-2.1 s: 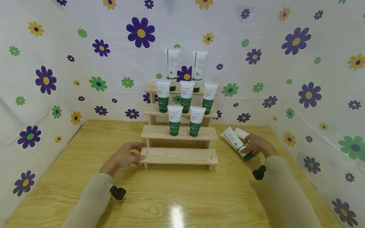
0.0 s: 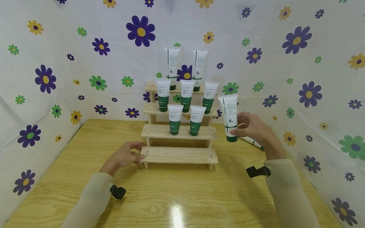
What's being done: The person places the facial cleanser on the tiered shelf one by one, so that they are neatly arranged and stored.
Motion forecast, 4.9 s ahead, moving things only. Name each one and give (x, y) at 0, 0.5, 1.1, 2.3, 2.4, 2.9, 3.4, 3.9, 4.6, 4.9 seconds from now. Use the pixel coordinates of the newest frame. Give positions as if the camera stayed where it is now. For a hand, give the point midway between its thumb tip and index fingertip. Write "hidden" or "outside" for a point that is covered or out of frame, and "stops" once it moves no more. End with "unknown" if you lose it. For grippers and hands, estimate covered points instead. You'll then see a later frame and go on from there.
white cleanser tube with green cap: (230, 118) (216, 125) (201, 129) (180, 140) (179, 141) (177, 142) stops
right hand: (229, 126) (215, 131) (202, 136) (180, 144) (179, 145) (177, 146) (176, 146) (179, 146) (230, 141) (243, 138)

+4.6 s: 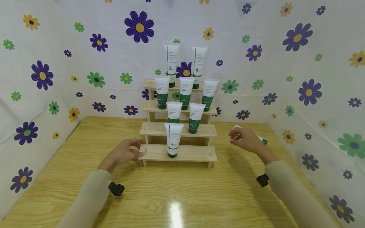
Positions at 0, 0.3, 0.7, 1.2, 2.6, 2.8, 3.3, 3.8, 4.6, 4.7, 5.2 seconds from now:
white cleanser tube with green cap: (249, 136) (249, 136) (246, 134) (248, 133) (245, 128) (243, 128) (239, 128) (238, 129) (231, 129) (229, 130) (223, 131)
right hand: (229, 139) (242, 137) (250, 137) (251, 134) (244, 129) (242, 127) (239, 127) (238, 128) (231, 129) (229, 130) (223, 131)

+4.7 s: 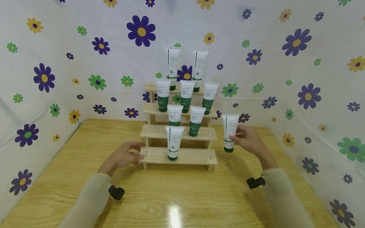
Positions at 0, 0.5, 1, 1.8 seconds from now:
white cleanser tube with green cap: (230, 133) (224, 134) (218, 138) hidden
right hand: (230, 133) (224, 134) (219, 137) unknown

